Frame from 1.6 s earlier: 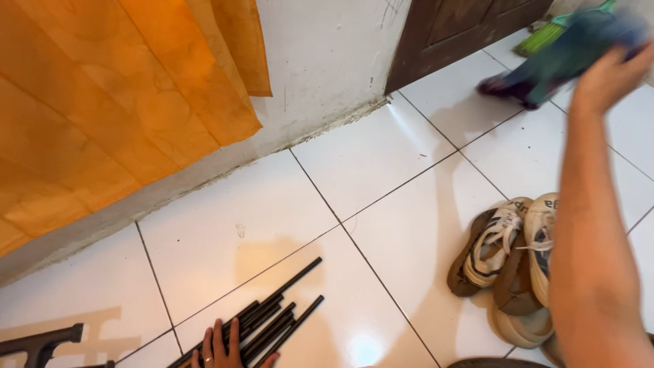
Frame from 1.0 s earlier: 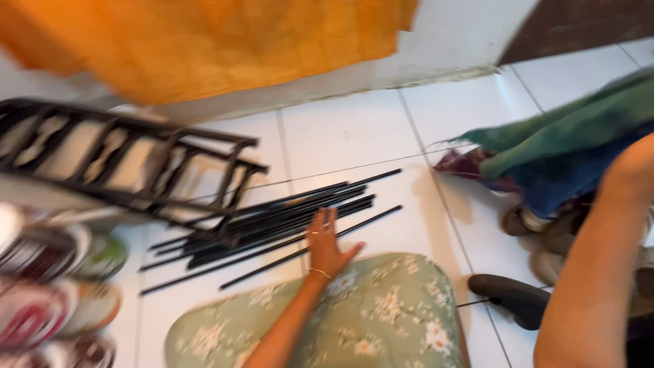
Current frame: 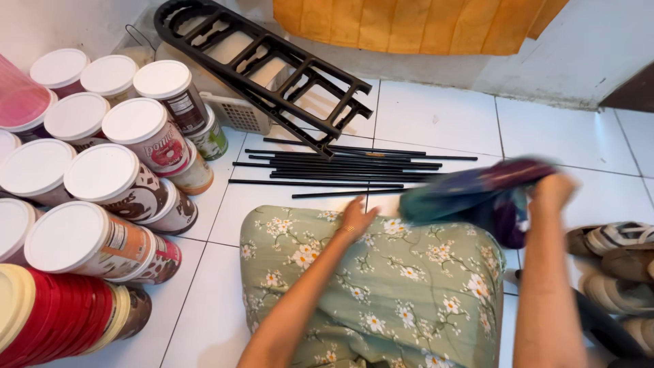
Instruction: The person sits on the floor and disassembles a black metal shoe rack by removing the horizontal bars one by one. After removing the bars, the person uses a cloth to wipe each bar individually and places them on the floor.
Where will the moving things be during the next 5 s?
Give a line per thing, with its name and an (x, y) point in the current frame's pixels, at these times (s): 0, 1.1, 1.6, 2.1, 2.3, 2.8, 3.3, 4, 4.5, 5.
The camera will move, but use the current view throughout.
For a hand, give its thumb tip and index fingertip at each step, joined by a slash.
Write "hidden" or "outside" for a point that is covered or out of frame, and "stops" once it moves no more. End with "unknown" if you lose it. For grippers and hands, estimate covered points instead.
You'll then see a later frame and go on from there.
blue, teal and purple tie-dye cloth: (480, 194) (502, 205) (473, 187) (464, 199) (462, 196) (509, 192) (503, 192) (451, 162) (403, 191) (470, 195)
black metal bar: (353, 193) (385, 199) (370, 171) (384, 156) (386, 144) (395, 125) (407, 123) (384, 156) (380, 142) (380, 122)
left hand: (379, 206)/(367, 195) (317, 203)/(314, 201) (343, 144)/(330, 138) (348, 132)/(339, 140) (354, 121)/(346, 125) (362, 97)/(354, 106) (366, 113)/(361, 119) (427, 145)/(418, 137) (426, 132)/(418, 130) (409, 130)/(397, 128)
right hand: (537, 171)/(532, 163) (512, 196)/(501, 190) (591, 143)/(601, 133) (429, 234)/(439, 209) (417, 210)/(428, 206) (593, 180)/(593, 182) (493, 195)/(486, 206) (577, 98)/(549, 95) (438, 161)/(446, 139) (494, 98)/(500, 120)

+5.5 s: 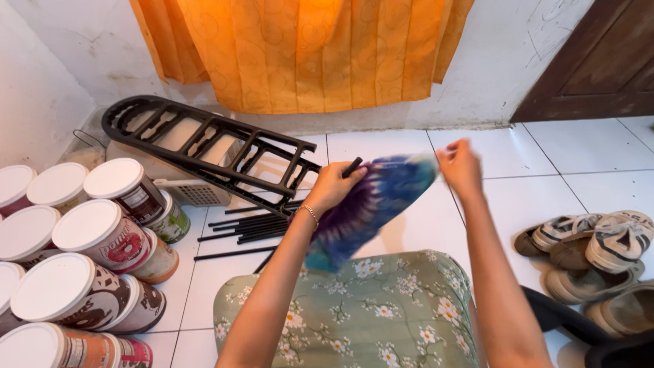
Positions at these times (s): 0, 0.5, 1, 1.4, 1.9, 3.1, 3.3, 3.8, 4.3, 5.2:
blue, teal and purple tie-dye cloth: (370, 204) (376, 198) (339, 187) (340, 170) (338, 186) (357, 227) (386, 230) (460, 231) (385, 230) (386, 211)
black metal bar: (305, 218) (327, 142) (321, 166) (370, 196) (370, 199) (194, 223) outside outside outside (183, 322)
black metal bar: (261, 249) (261, 249) (261, 249) (261, 249) (261, 249) (261, 249) (261, 249) (261, 249) (261, 249) (237, 192)
left hand: (366, 175)/(361, 179) (324, 131)/(341, 147) (313, 144)/(321, 153) (330, 154)/(321, 166) (328, 168)/(321, 188) (71, 218)/(107, 220) outside (232, 248)/(231, 234) (220, 276)/(213, 269) (193, 243)/(186, 237)
right hand: (431, 147)/(442, 147) (384, 177)/(387, 160) (324, 187)/(342, 144) (320, 169)/(340, 141) (319, 190)/(338, 161) (358, 225)/(362, 211) (384, 222)/(387, 207) (455, 239)/(461, 223) (386, 226)/(399, 220) (394, 198)/(403, 200)

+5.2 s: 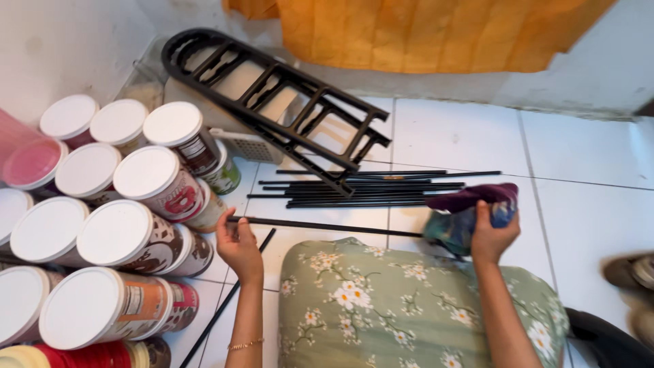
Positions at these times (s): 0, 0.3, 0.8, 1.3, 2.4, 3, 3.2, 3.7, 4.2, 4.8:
blue, teal and purple tie-dye cloth: (465, 215) (441, 193) (480, 209) (395, 264) (420, 230) (423, 238) (425, 237) (423, 236) (439, 222) (413, 202)
black metal bar: (229, 296) (229, 296) (229, 296) (229, 296) (229, 296) (229, 296) (198, 329) (214, 289) stops
black metal bar: (327, 227) (388, 190) (487, 241) (489, 263) (184, 224) (208, 338) (205, 330) (218, 291) stops
black metal bar: hidden hidden hidden hidden hidden (386, 208) (386, 208) (386, 211) (385, 215) (440, 217)
left hand: (245, 219)/(238, 212) (361, 165)/(367, 157) (536, 138)/(535, 122) (476, 138)/(492, 152) (243, 187)/(255, 185) (279, 247)/(282, 232) (270, 235)/(272, 224) (300, 218)/(302, 214) (318, 234)/(317, 228) (392, 191)/(390, 181)
right hand: (480, 201)/(490, 206) (449, 180)/(465, 174) (484, 165)/(484, 154) (393, 242)/(394, 243) (400, 240)/(412, 230) (399, 247)/(411, 241) (400, 244)/(414, 238) (401, 241)/(412, 236) (458, 204)/(458, 207) (379, 208)/(397, 183)

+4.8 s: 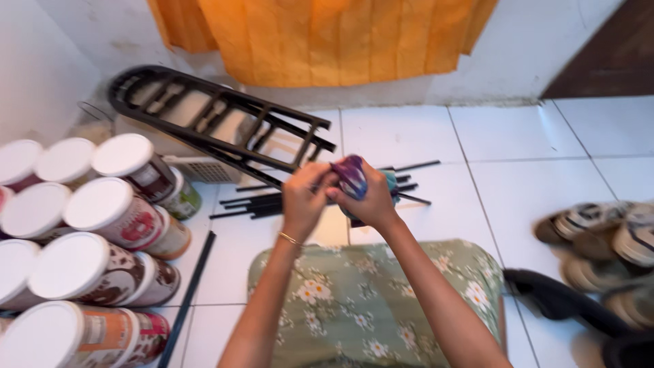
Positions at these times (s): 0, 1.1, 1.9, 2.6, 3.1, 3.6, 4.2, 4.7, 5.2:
blue, teal and purple tie-dye cloth: (356, 182) (414, 233) (407, 228) (415, 210) (343, 191) (372, 192) (354, 205) (390, 221) (394, 228)
black metal bar: (378, 190) (160, 230) (197, 311) stops
black metal bar: hidden hidden (342, 206) (343, 209) (334, 194) (342, 189) (225, 194) (178, 271) (200, 329)
left hand: (336, 173)/(333, 165) (171, 198)/(179, 195) (256, 227)/(251, 220) (275, 231)/(273, 225) (335, 201)/(330, 192) (329, 193)/(322, 186) (222, 196)/(246, 199) (179, 247)/(181, 244) (223, 295)/(221, 291)
right hand: (328, 191)/(341, 168) (371, 235)/(388, 210) (367, 235)/(383, 214) (414, 199)/(416, 198) (332, 201)/(337, 175) (358, 193)/(366, 183) (348, 211)/(351, 197) (383, 211)/(404, 208) (391, 214)/(403, 223)

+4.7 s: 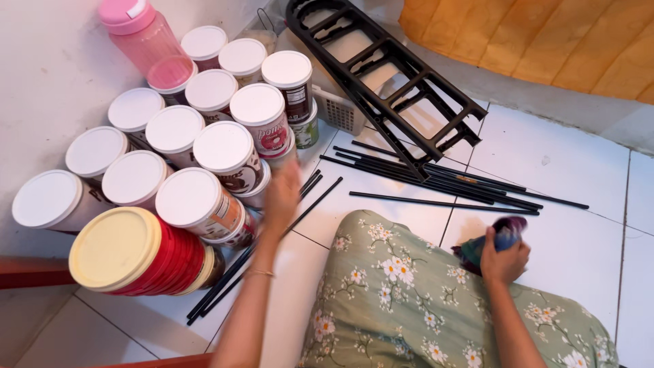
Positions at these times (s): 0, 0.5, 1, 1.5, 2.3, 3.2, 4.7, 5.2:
blue, teal and purple tie-dye cloth: (490, 243) (489, 251) (483, 253) (505, 249) (481, 225) (477, 239) (496, 241) (606, 213)
black metal bar: (281, 189) (269, 245) hidden hidden hidden hidden hidden hidden
black metal bar: (445, 203) (445, 203) (436, 197) (444, 198) (485, 197) (178, 135) hidden hidden
black metal bar: hidden hidden hidden hidden hidden hidden (425, 209) (465, 215)
left hand: (294, 170)/(294, 168) (297, 227)/(297, 223) (349, 203)/(347, 187) (352, 201)/(355, 199) (393, 152)/(395, 160) (198, 123)/(232, 126) (394, 196)/(398, 193) (430, 215)/(437, 210)
right hand: (489, 229)/(515, 238) (494, 236)/(501, 251) (490, 241)/(496, 255) (526, 238)/(524, 244) (464, 222)/(479, 207) (465, 229)/(480, 227) (504, 232)/(516, 233) outside/(634, 206)

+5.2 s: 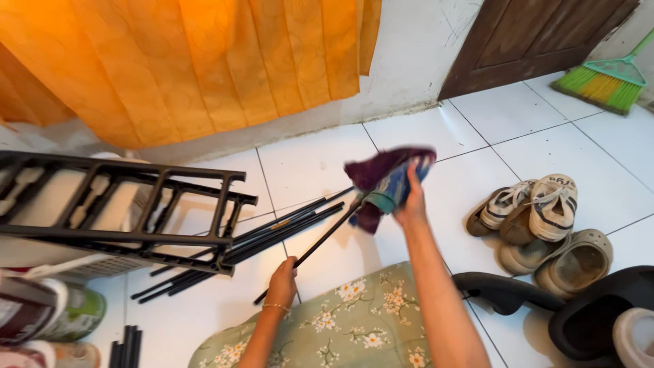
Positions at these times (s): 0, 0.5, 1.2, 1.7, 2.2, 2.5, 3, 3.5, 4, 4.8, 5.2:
blue, teal and purple tie-dye cloth: (386, 182) (293, 172) (284, 234) (325, 278) (335, 274) (333, 272) (331, 253) (331, 250) (349, 245) (316, 232) (342, 242)
black metal bar: (322, 239) (298, 204) (260, 203) (97, 297) outside outside outside outside outside hidden hidden
black metal bar: hidden hidden hidden hidden hidden hidden hidden (271, 242) (308, 244) (285, 229) (133, 287)
left hand: (293, 271)/(295, 262) (305, 236)/(304, 232) (253, 190)/(254, 181) outside outside/(186, 365) outside/(187, 359) (198, 303)/(193, 291) (207, 295)/(202, 281) (245, 305)/(243, 300) (264, 245)/(265, 248) outside/(39, 322)
right hand: (410, 168)/(394, 166) (284, 156)/(297, 159) (268, 232)/(274, 224) (313, 282)/(317, 259) (327, 282)/(333, 267) (326, 281)/(331, 267) (320, 265)/(322, 239) (320, 265)/(321, 239) (350, 238)/(358, 233) (307, 241)/(308, 220) (323, 249)/(320, 230)

